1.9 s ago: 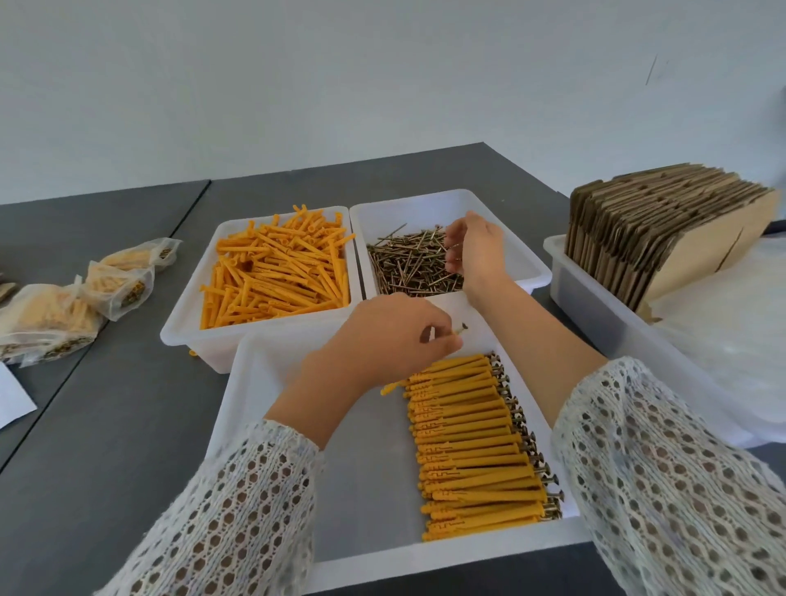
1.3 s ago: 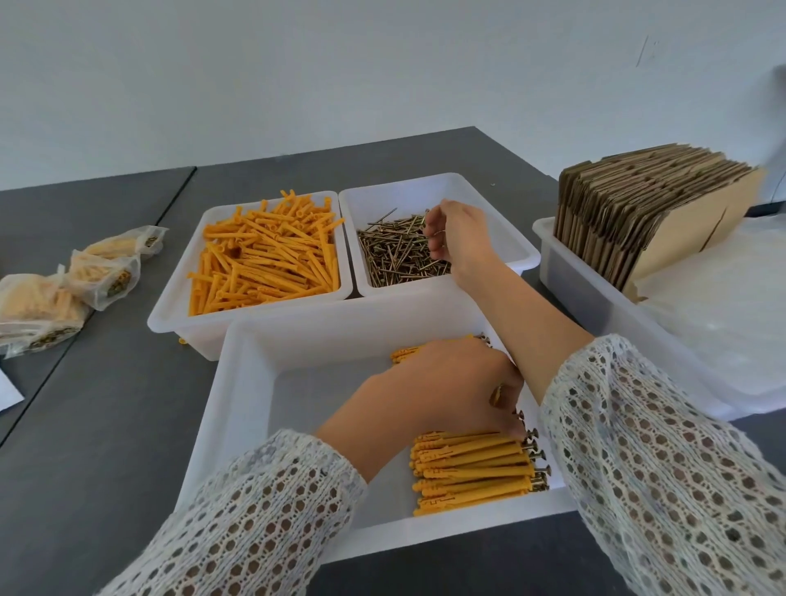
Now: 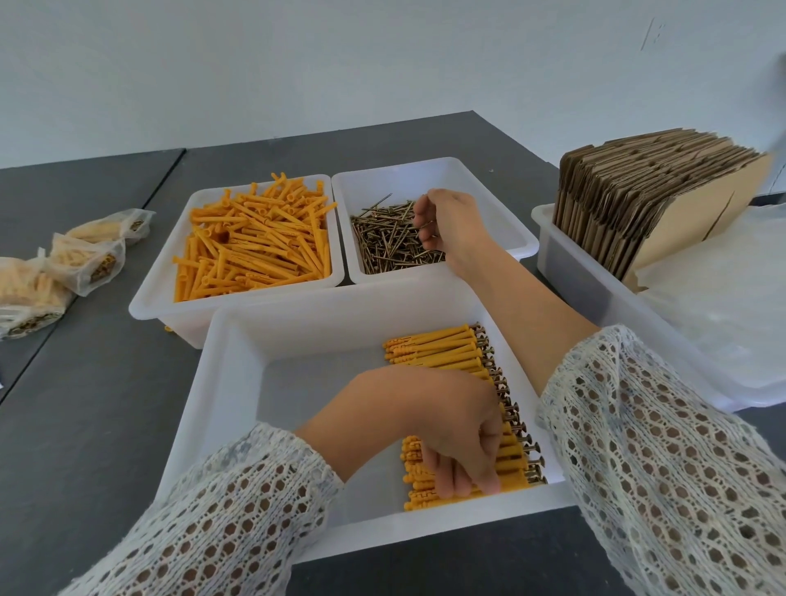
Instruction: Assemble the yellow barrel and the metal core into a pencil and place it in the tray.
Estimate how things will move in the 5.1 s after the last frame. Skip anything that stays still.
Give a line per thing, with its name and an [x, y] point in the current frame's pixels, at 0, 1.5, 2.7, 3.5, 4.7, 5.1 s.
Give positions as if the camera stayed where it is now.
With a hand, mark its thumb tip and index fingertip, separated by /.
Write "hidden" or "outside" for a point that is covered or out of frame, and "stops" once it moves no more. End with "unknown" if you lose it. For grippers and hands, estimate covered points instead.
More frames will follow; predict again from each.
yellow plastic barrel: hidden hidden hidden hidden [350, 237] [357, 217]
metal screw core: hidden hidden hidden hidden [387, 198] [362, 210]
left hand: [496, 480]/[481, 471] [474, 491]/[468, 471] [302, 265]/[320, 266] [309, 240]/[299, 225] [340, 248]/[344, 249] [364, 217]/[351, 243]
right hand: [435, 204]/[417, 214] [428, 210]/[411, 219] [425, 251]/[428, 261] [425, 209]/[432, 236] [375, 209]/[368, 213] [439, 158]/[400, 194]

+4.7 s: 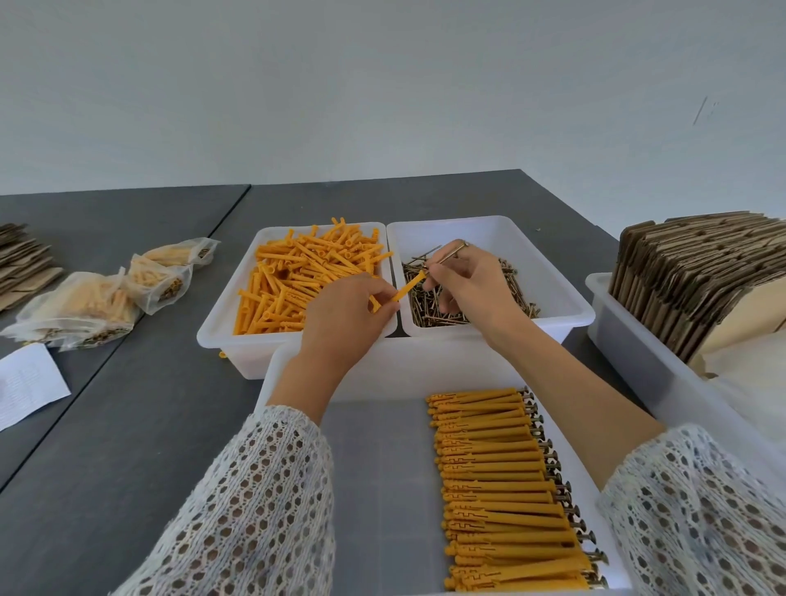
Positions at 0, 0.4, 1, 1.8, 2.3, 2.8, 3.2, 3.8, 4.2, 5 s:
yellow plastic barrel: [407, 289] [420, 274] [515, 536] hidden hidden hidden hidden hidden hidden hidden
metal screw core: [447, 257] [425, 268] hidden hidden hidden hidden hidden hidden hidden hidden
yellow plastic barrel: hidden hidden hidden hidden hidden hidden hidden [386, 277] [433, 279] [434, 279]
metal screw core: hidden hidden hidden hidden hidden hidden [481, 274] [488, 230] [496, 238] [466, 244]
left hand: [396, 299]/[399, 300] [426, 275]/[411, 298] [571, 549]/[538, 516] [450, 312]/[451, 326] [357, 304]/[366, 308] [348, 310]/[373, 311] [349, 307]/[379, 290] [361, 305]/[395, 285] [418, 297]/[427, 304] [414, 293]/[428, 299]
right hand: [435, 265]/[427, 269] [501, 224]/[458, 253] [505, 261]/[491, 258] [484, 271]/[477, 282] [460, 310]/[469, 321] [474, 301]/[470, 316] [474, 273]/[466, 277] [497, 251]/[488, 251] [482, 246]/[469, 254] [450, 257]/[441, 266]

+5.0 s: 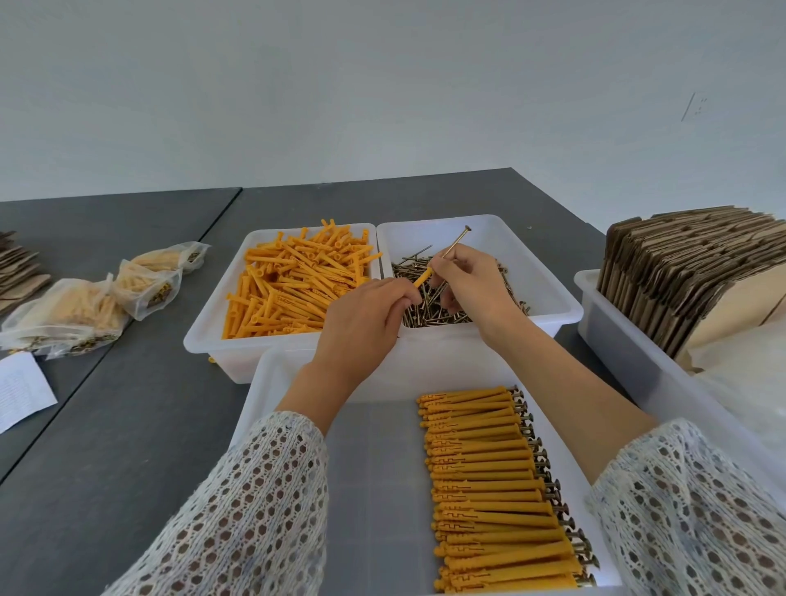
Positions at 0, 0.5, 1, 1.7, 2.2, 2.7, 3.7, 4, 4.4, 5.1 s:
yellow plastic barrel: [421, 279] [411, 277] [473, 296] [503, 530] [504, 536] hidden hidden hidden hidden hidden
metal screw core: [453, 243] [442, 241] [490, 279] [577, 528] [578, 534] hidden hidden hidden hidden hidden
metal screw core: hidden hidden hidden hidden hidden hidden hidden [445, 257] [442, 243] [467, 249]
left hand: [402, 294]/[416, 299] [410, 283]/[407, 277] [466, 309]/[466, 307] [533, 527]/[531, 510] [526, 530]/[511, 524] [525, 529]/[504, 510] [321, 308]/[335, 308] [337, 281]/[337, 278] [374, 292]/[380, 285] [370, 290]/[349, 261]
right hand: [438, 257]/[429, 266] [424, 258]/[407, 269] [513, 246]/[478, 254] [494, 260]/[474, 259] [488, 266]/[469, 262] [481, 268]/[462, 276] [451, 284]/[438, 295] [455, 252]/[438, 255] [464, 230]/[444, 236] [482, 238]/[464, 241]

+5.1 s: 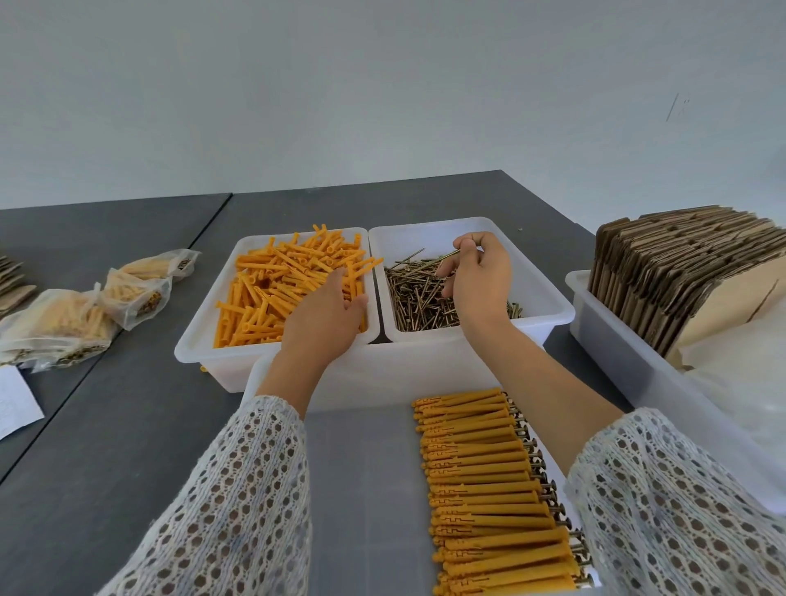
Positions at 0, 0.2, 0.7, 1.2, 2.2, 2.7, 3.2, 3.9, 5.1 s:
yellow plastic barrel: hidden hidden hidden [381, 302] [422, 356] hidden hidden hidden hidden
metal screw core: [459, 252] [461, 260] [469, 262] [453, 276] [435, 339] hidden hidden hidden hidden
left hand: [363, 294]/[341, 266] [353, 291]/[330, 254] [342, 260]/[340, 256] [387, 297]/[403, 305] [429, 362]/[400, 392] [573, 515]/[532, 506] [393, 314]/[405, 316] [325, 321]/[326, 333] [395, 316]/[405, 310]
right hand: [474, 241]/[456, 245] [475, 250]/[456, 253] [484, 254]/[464, 253] [470, 250]/[447, 259] [449, 290]/[416, 328] [518, 277]/[479, 319] [477, 281]/[467, 281] [467, 313]/[472, 330] [514, 233]/[493, 249]

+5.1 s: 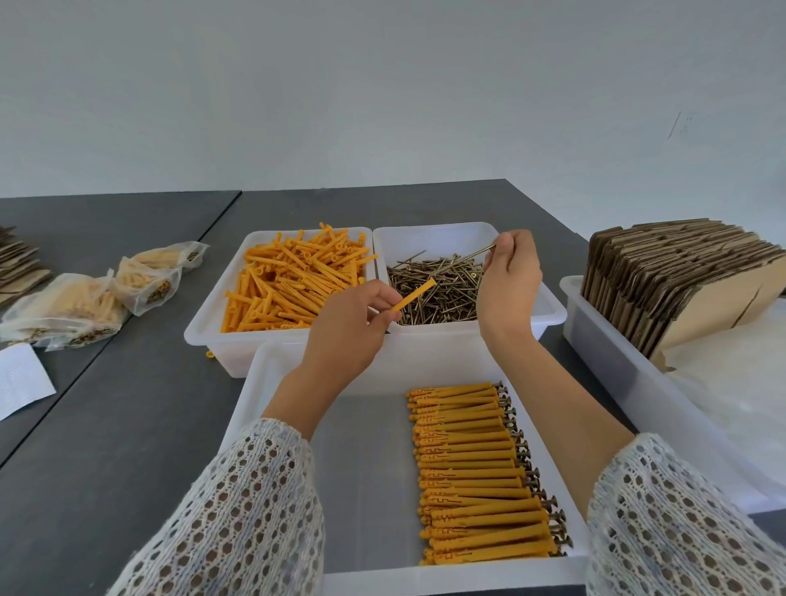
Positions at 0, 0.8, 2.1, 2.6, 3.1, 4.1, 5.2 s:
yellow plastic barrel: [411, 296] [403, 278] hidden hidden hidden hidden hidden
metal screw core: [474, 254] [417, 257] hidden hidden hidden hidden hidden
yellow plastic barrel: hidden hidden hidden hidden [354, 318] [376, 278] hidden
left hand: [394, 309]/[404, 304] [399, 289]/[408, 287] [332, 312]/[324, 312] [320, 311]/[325, 341] [335, 309]/[339, 328] [373, 281]/[374, 283] [513, 474]/[503, 470]
right hand: [510, 235]/[490, 250] [454, 239]/[422, 259] [445, 304]/[451, 321] [458, 293]/[451, 293] [458, 289]/[451, 299] [424, 251]/[413, 255] [485, 268]/[468, 281]

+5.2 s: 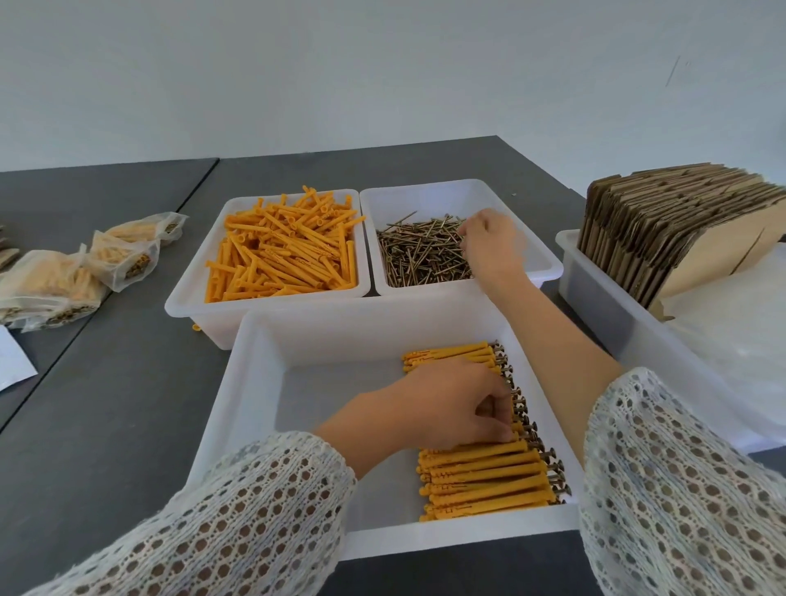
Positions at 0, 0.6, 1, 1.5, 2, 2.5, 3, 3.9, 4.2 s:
yellow plastic barrel: hidden hidden hidden hidden [361, 243] [380, 240] [473, 419] hidden hidden
metal screw core: hidden hidden hidden [451, 208] [424, 213] [395, 225] hidden hidden hidden
left hand: [511, 429]/[501, 426] [351, 262]/[355, 255] [329, 280]/[325, 300] [331, 274]/[329, 300] [360, 242]/[366, 237] [382, 241]/[386, 235] [502, 406]/[503, 400] [341, 275]/[351, 284] [338, 267]/[345, 274]
right hand: [479, 224]/[461, 239] [439, 270]/[449, 288] [449, 250]/[437, 263] [462, 210]/[455, 215] [436, 205]/[431, 204] [409, 200]/[397, 221] [497, 225]/[471, 224] [434, 273]/[433, 285] [440, 234]/[429, 258]

